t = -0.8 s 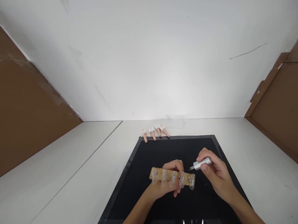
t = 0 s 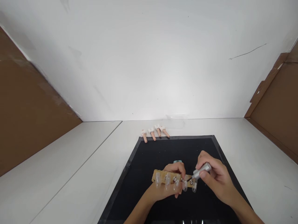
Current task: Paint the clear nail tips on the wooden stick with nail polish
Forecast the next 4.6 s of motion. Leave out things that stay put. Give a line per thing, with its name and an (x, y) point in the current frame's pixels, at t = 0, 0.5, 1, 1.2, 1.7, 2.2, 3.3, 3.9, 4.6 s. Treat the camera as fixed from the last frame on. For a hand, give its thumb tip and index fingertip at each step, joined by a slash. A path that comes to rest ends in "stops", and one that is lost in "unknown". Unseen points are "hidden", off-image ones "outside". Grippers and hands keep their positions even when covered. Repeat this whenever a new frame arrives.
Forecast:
wooden stick with clear nail tips: (175, 179) (176, 180) (170, 172) (169, 169) (167, 170) (168, 174) (170, 177) stops
nail polish brush with silver cap: (201, 171) (196, 176) (201, 153) (198, 154) (196, 156) (201, 167) (196, 169) (194, 176) (194, 173)
left hand: (187, 189)/(182, 182) (189, 188)/(183, 182) (181, 178)/(176, 173) (180, 174)/(175, 169) (185, 174)/(180, 169) (189, 175)/(184, 174) (189, 178)/(185, 177) (190, 180)/(186, 178) (190, 181)/(185, 179)
right hand: (197, 170)/(196, 174) (190, 173)/(192, 178) (203, 149)/(198, 151) (201, 148)/(196, 151) (201, 149)/(196, 153) (202, 166)/(197, 166) (192, 168)/(191, 172) (192, 175)/(191, 177) (191, 172)/(190, 176)

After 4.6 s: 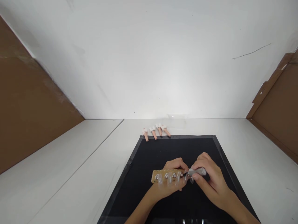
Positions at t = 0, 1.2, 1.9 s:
left hand: (191, 179)/(187, 178) (193, 185)/(186, 181) (193, 186)/(186, 180)
right hand: (193, 171)/(192, 174) (200, 171)/(194, 172) (198, 171)/(193, 174)

